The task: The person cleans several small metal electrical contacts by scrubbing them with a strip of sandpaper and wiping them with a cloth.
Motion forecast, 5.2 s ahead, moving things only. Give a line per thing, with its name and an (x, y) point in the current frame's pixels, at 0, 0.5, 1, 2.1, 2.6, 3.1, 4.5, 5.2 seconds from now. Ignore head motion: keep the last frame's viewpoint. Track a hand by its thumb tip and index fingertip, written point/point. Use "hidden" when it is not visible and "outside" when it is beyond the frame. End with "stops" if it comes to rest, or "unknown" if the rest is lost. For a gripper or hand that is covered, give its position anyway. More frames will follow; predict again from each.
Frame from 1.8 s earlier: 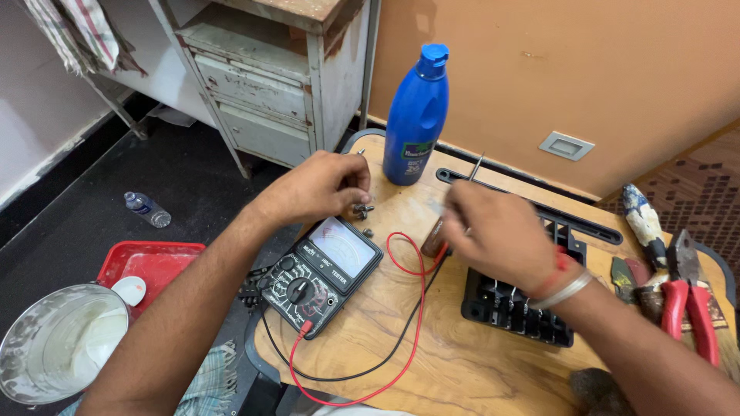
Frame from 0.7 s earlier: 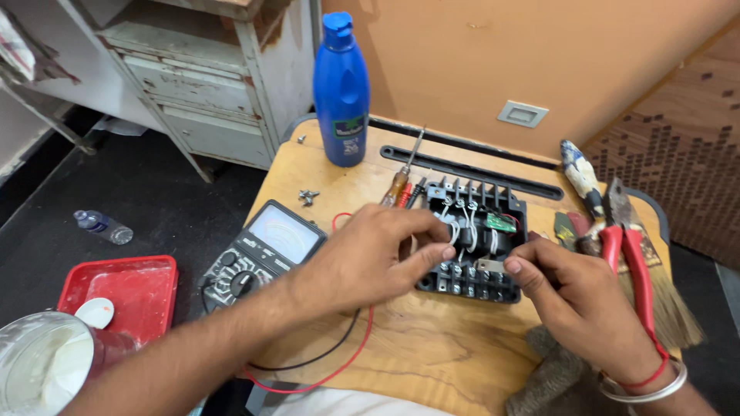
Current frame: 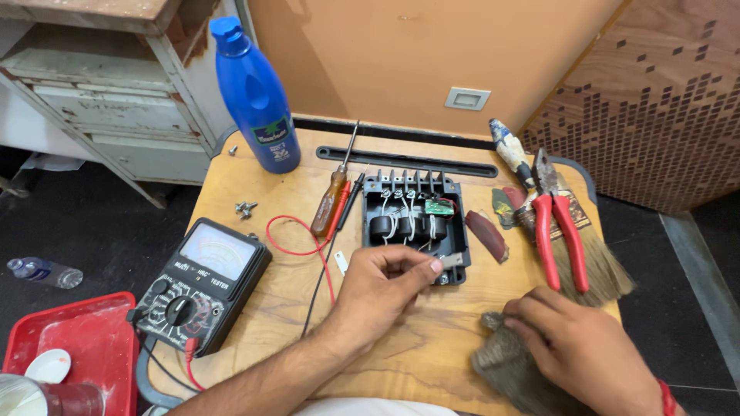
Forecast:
grey-brown cloth rag: (515, 367) (485, 319) (493, 323) (479, 320) (493, 332) (480, 336) (466, 331) (456, 309)
left hand: (436, 269)/(437, 274) (463, 290)/(464, 297) (464, 283)/(468, 274) (454, 274)/(452, 279) (481, 324)/(469, 284) (472, 315)/(405, 311) (450, 276)/(452, 269) (437, 290)/(454, 279)
right hand: (506, 326)/(507, 303) (476, 295)/(476, 271) (492, 285)/(485, 271) (473, 287)/(464, 265) (484, 270)/(487, 271) (476, 284)/(471, 270) (472, 281)/(468, 265) (470, 289)/(459, 256)

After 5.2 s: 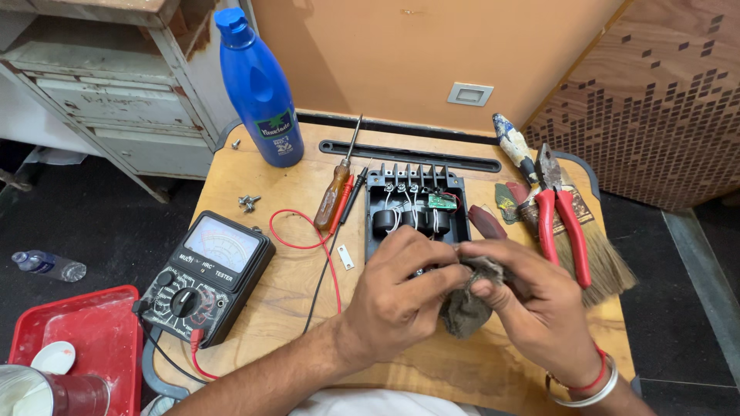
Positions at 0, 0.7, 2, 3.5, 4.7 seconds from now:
grey-brown cloth rag: (469, 300) (480, 325) (484, 325) (480, 311) (488, 329)
left hand: (447, 283)/(464, 272) (445, 287)/(455, 281) (454, 288)/(466, 281) (461, 279)/(450, 278) (251, 218)/(235, 203)
right hand: (479, 283)/(469, 250) (473, 292)/(459, 282) (472, 278)/(459, 282) (478, 272)/(472, 256) (492, 317)/(489, 297)

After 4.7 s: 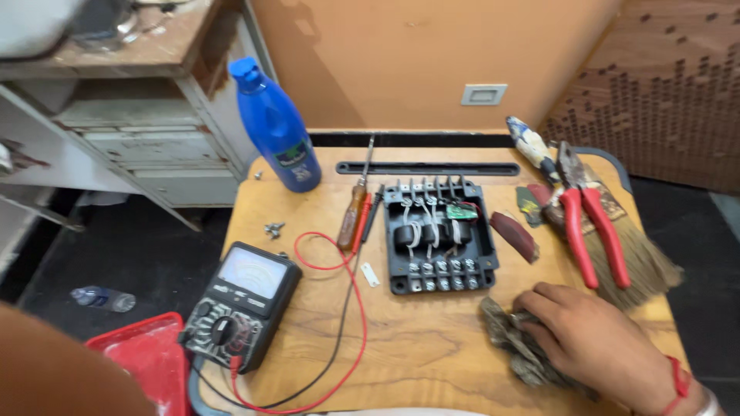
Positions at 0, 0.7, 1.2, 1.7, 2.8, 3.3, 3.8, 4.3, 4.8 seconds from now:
grey-brown cloth rag: (520, 343) (497, 328) (512, 345) (503, 328) (433, 320) (455, 317) (458, 330) (472, 337) (496, 342)
left hand: (271, 256)/(255, 243) (265, 291)/(246, 273) (387, 329)/(368, 285) (494, 290)/(490, 269) (467, 274)/(471, 268) (468, 279)/(475, 266) (473, 283)/(475, 272) (475, 298)/(473, 290) (485, 305)/(485, 303)
right hand: (524, 330)/(517, 309) (508, 316)/(497, 291) (522, 330)/(519, 315) (501, 273)/(496, 260) (482, 281)/(472, 252) (486, 275)/(490, 271) (493, 279)/(487, 263) (495, 312)/(492, 269) (520, 315)/(521, 293)

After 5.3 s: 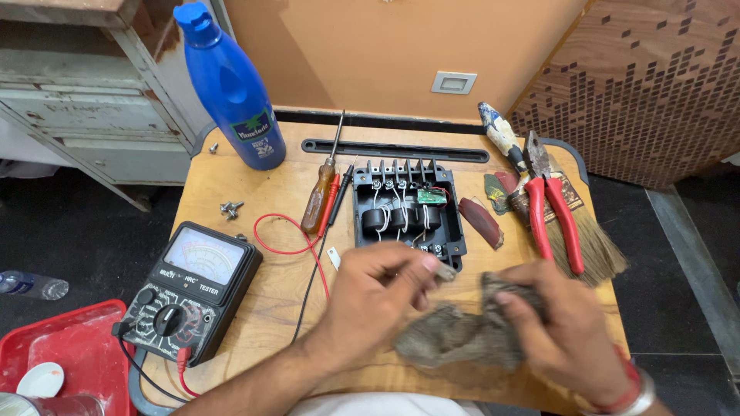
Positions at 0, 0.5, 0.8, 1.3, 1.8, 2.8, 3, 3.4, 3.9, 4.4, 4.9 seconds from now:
small flat metal contact strip: (445, 272) (413, 235) (413, 228) (410, 230) (413, 238) (414, 238) (411, 234) (415, 223) (431, 235) (428, 236) (436, 247)
grey-brown cloth rag: (468, 335) (556, 346) stops
green sandpaper piece: (496, 192) (496, 192) (496, 192) (496, 190) (493, 186) (490, 196) (510, 200) (451, 236) (436, 242) (438, 243) (452, 252)
dark red sandpaper strip: (481, 222) (481, 222) (477, 217) (492, 251) (492, 251) (492, 251) (492, 251) hidden hidden hidden hidden
left hand: (431, 265)/(437, 272) (394, 232)/(400, 226) (392, 228)/(400, 225) (391, 232)/(397, 229) (394, 237)/(401, 234) (393, 238)/(400, 234) (390, 233)/(397, 235) (391, 225)/(397, 231) (423, 249)/(419, 249) (420, 248)/(419, 252) (425, 255)/(421, 263)
right hand: (504, 300)/(505, 282) (509, 335)/(495, 283) (478, 228)/(490, 219) (499, 199)/(502, 183) (493, 199)/(492, 174) (493, 191)/(502, 180) (506, 179)/(521, 170) (483, 222)/(482, 197) (467, 211)/(476, 199) (464, 209)/(464, 201) (484, 212)/(474, 204)

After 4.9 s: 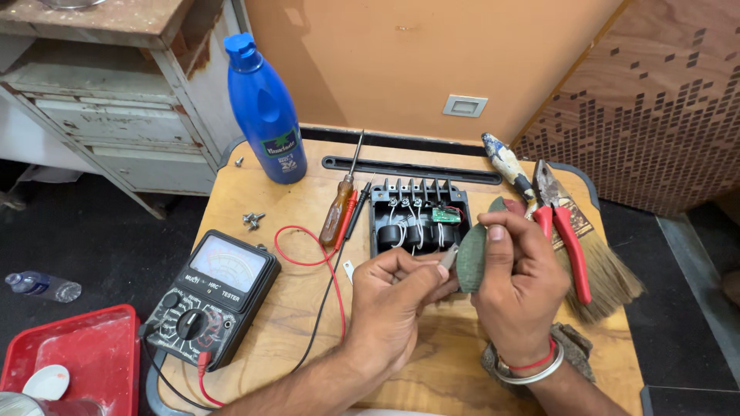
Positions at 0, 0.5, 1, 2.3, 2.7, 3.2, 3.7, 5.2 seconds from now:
small flat metal contact strip: (449, 257) (448, 248) (448, 248) (453, 251) (454, 252) (452, 249) (451, 247) (453, 241)
green sandpaper piece: (471, 258) (463, 262) (464, 259) (476, 260) (475, 257) (466, 269) stops
right hand: (496, 224)/(486, 217) (490, 229)/(482, 218) (489, 228)/(478, 219) (503, 234)/(493, 224) (499, 229)/(491, 221) (495, 237)/(486, 226) (494, 237)/(485, 228) (487, 237)/(478, 229)

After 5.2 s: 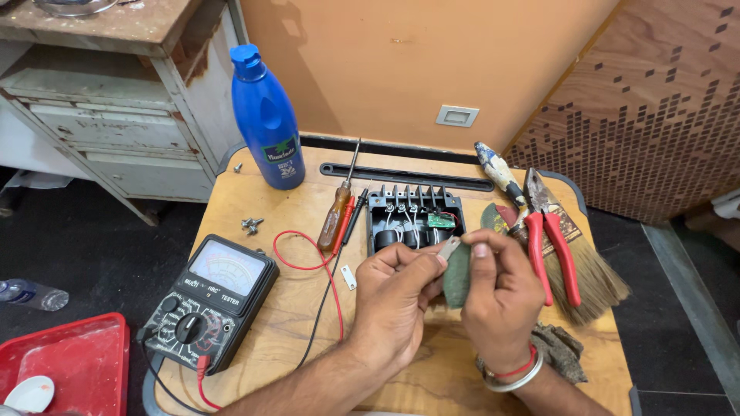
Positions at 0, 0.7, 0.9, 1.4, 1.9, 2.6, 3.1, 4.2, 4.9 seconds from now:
small flat metal contact strip: (449, 247) (454, 250) (461, 266) (461, 264) (453, 259) (457, 267) (451, 266) (450, 268) (444, 257)
green sandpaper piece: (457, 276) (463, 272) (481, 259) (479, 268) (461, 282) (477, 265) (471, 259) (469, 265) (456, 278)
left hand: (436, 258)/(429, 266) (442, 260)/(431, 270) (452, 271)/(443, 277) (449, 272)/(446, 272) (445, 268)/(442, 268) (445, 271)/(445, 271) (439, 268)/(435, 272) (441, 276)/(436, 278) (435, 270)/(431, 274)
right hand: (480, 244)/(472, 236) (494, 239)/(486, 231) (501, 236)/(490, 229) (505, 242)/(495, 232) (494, 241)/(486, 234) (495, 243)/(487, 235) (487, 238)/(480, 228) (489, 242)/(480, 234) (477, 251)/(470, 242)

